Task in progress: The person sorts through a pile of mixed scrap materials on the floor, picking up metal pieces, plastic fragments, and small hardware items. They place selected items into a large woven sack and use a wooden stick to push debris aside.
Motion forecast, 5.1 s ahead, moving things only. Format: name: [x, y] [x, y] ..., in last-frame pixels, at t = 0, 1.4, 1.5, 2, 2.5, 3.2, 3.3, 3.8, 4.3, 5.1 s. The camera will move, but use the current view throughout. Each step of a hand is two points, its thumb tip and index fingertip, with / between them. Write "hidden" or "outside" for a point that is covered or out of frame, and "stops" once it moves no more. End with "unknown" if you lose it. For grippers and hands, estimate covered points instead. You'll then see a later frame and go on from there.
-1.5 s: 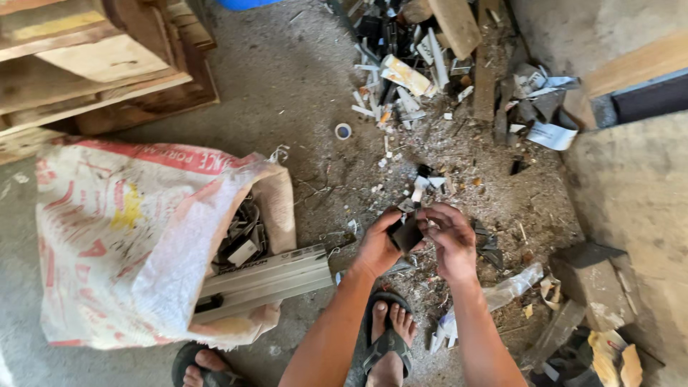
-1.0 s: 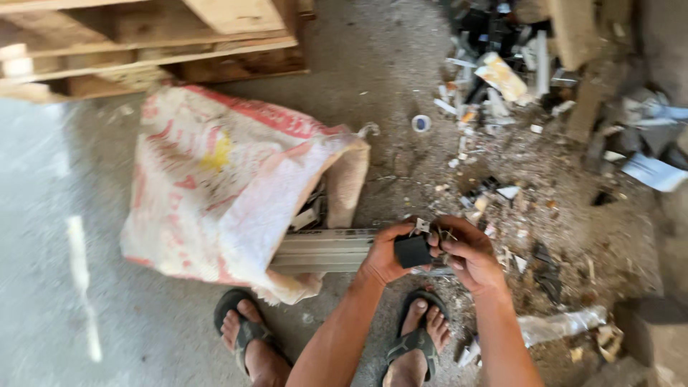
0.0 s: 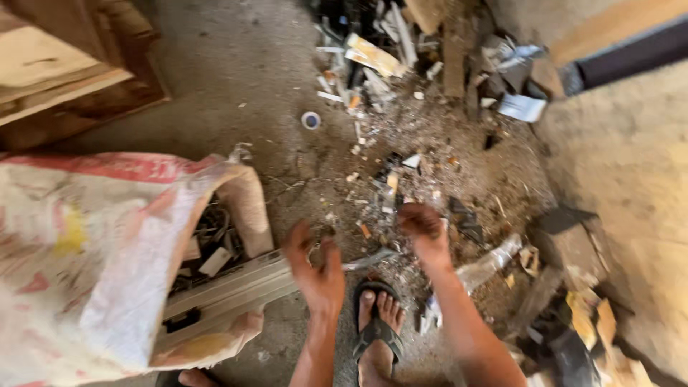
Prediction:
bunch of silver and black metal offcuts: [389, 185] [411, 188] [411, 184] [411, 188] [390, 186] [224, 279] hidden hidden hidden hidden
bunch of dark metal offcuts: [466, 220] [464, 230] [461, 229] [433, 202] [432, 153] [330, 223] [235, 248] [209, 252] hidden hidden
left hand: [325, 243]/[300, 229] [412, 211]/[399, 173] [414, 205]/[399, 173] [413, 198]/[411, 186] [390, 185]/[387, 180] [212, 292]/[208, 280] [151, 328]/[150, 307] [153, 316]/[139, 314] [196, 292]/[157, 309] [396, 190]/[393, 186]
right hand: [408, 233]/[406, 213] [450, 229]/[465, 216] [446, 224]/[463, 214] [424, 207]/[430, 193] [424, 156]/[431, 144] [322, 230]/[324, 208] [242, 262]/[241, 232] [203, 267]/[195, 253] [410, 166]/[407, 155] [426, 171]/[427, 167]

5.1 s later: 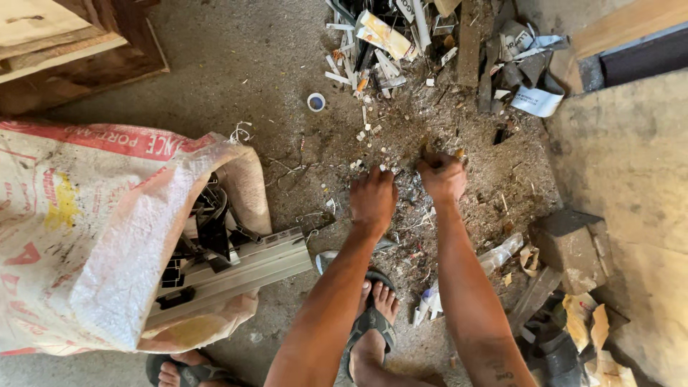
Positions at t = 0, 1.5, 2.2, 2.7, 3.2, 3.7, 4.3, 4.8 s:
crumpled bundle of printed film strips: [529, 70] [529, 70] [529, 70] [529, 70] [529, 70] [544, 47] [544, 126] [570, 305]
left hand: [390, 183]/[387, 179] [388, 176]/[387, 170] [392, 226]/[390, 222] [390, 258]/[387, 246] [365, 263]/[362, 258] [354, 250]/[352, 244] [354, 235]/[355, 227] [368, 236]/[369, 228]
right hand: [422, 165]/[425, 161] [420, 196]/[422, 196] [407, 208]/[402, 213] [300, 245]/[288, 207] [369, 246]/[368, 242] [522, 110]/[543, 66] [523, 183]/[525, 170] [595, 377]/[599, 373]

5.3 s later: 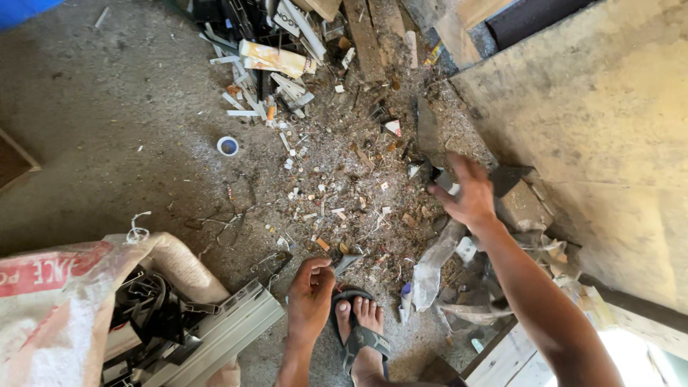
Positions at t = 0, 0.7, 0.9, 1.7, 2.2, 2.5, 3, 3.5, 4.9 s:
white woven sack with red print: [81, 314] [81, 314] [81, 314] [81, 314] [81, 314] [81, 314] outside outside outside
small black metal piece: [434, 173] [422, 170] [416, 171] [420, 137] [399, 118] [313, 239] hidden hidden hidden
long ribbed aluminum profile: [228, 335] [228, 335] [228, 335] [228, 335] [228, 335] [228, 335] [228, 335] outside outside
left hand: [330, 273]/[328, 263] [318, 270]/[316, 260] [311, 270]/[308, 260] [318, 270]/[316, 260] [311, 278]/[308, 269] [316, 341]/[313, 332] outside unknown
right hand: [445, 189]/[458, 159] [413, 171]/[422, 156] [416, 175]/[420, 164] [411, 140]/[417, 122] [391, 121]/[396, 104] [314, 245]/[309, 227] [169, 326]/[181, 317] outside unknown

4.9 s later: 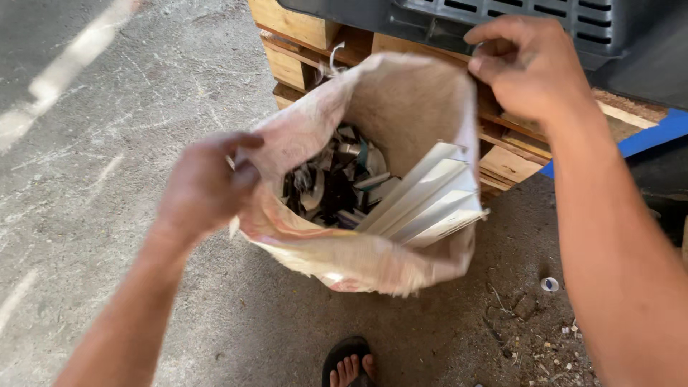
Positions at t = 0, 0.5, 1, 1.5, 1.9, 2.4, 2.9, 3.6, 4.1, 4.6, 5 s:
white woven sack with red print: [360, 177] [379, 189] [325, 161] [330, 157] [402, 220] stops
short flat wooden plank: outside outside outside outside outside outside outside [612, 270] [622, 267] [559, 259] [559, 259]
small rough wood block: hidden hidden hidden hidden hidden hidden hidden [616, 265] [613, 263] [610, 261] [590, 258]
white and yellow sealant tube: [636, 290] [636, 290] [636, 290] [636, 290] [636, 290] [636, 290] [670, 323] outside stops
long ribbed aluminum profile: [425, 199] [445, 176] [448, 147] [429, 139] [454, 170] stops
left hand: [248, 164]/[258, 142] [313, 162]/[314, 147] unknown
right hand: [466, 68]/[463, 44] [395, 284]/[391, 287] [412, 215]/[409, 206] [434, 259]/[442, 219] [494, 316]/[498, 296] [674, 285]/[670, 279] outside outside outside outside outside

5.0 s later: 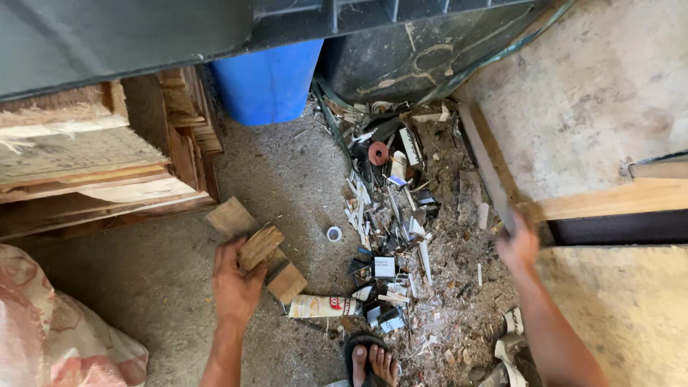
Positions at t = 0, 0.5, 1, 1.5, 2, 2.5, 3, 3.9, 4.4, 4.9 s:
long wooden stick: [487, 167] [487, 199] [464, 207] [448, 168] [432, 161] [422, 200] [399, 198] [389, 123] [383, 172] [395, 157]
small rough wood block: [260, 247] [254, 254] [252, 258] [257, 256] [256, 257] [256, 253] [250, 252] stops
white lettered aluminum strip: hidden hidden hidden hidden [360, 157] [352, 216] [344, 212] stops
long green strap: [331, 124] [331, 124] [331, 124] [331, 124] [331, 124] [291, 203] [281, 226] stops
left hand: [262, 263]/[243, 238] [257, 270]/[238, 244] [255, 274]/[235, 247] [259, 273]/[240, 246] [257, 274]/[241, 246] [258, 272]/[241, 243] [253, 272]/[235, 243] [254, 273]/[234, 246] [248, 274]/[228, 247] [247, 273]/[228, 245]
right hand: [498, 237]/[510, 208] [539, 249]/[526, 216] [499, 265]/[496, 225] [471, 226]/[470, 187] [502, 209]/[492, 177] [529, 231]/[492, 202] [492, 227]/[453, 192] [469, 165]/[449, 134] [472, 193]/[444, 163] [463, 211]/[448, 178]

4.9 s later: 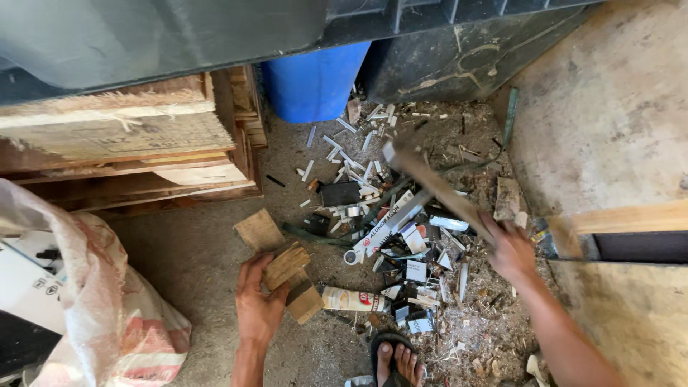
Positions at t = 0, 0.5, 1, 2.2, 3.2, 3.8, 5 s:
long wooden stick: [443, 191] [432, 160] [418, 139] [426, 154] [402, 222] [397, 184] [432, 249]
small rough wood block: [286, 266] [284, 270] [283, 271] [274, 280] [261, 287] [260, 287] [277, 292]
left hand: [284, 284]/[270, 255] [281, 287]/[269, 257] [283, 289]/[271, 258] [272, 299]/[262, 267] [255, 306]/[248, 273] [254, 306]/[247, 275] [268, 309]/[266, 278]
right hand: [497, 248]/[484, 214] [472, 222]/[460, 182] [477, 198]/[458, 158] [495, 201]/[465, 164] [466, 258]/[429, 229] [449, 228]/[435, 208] [472, 309]/[462, 285]

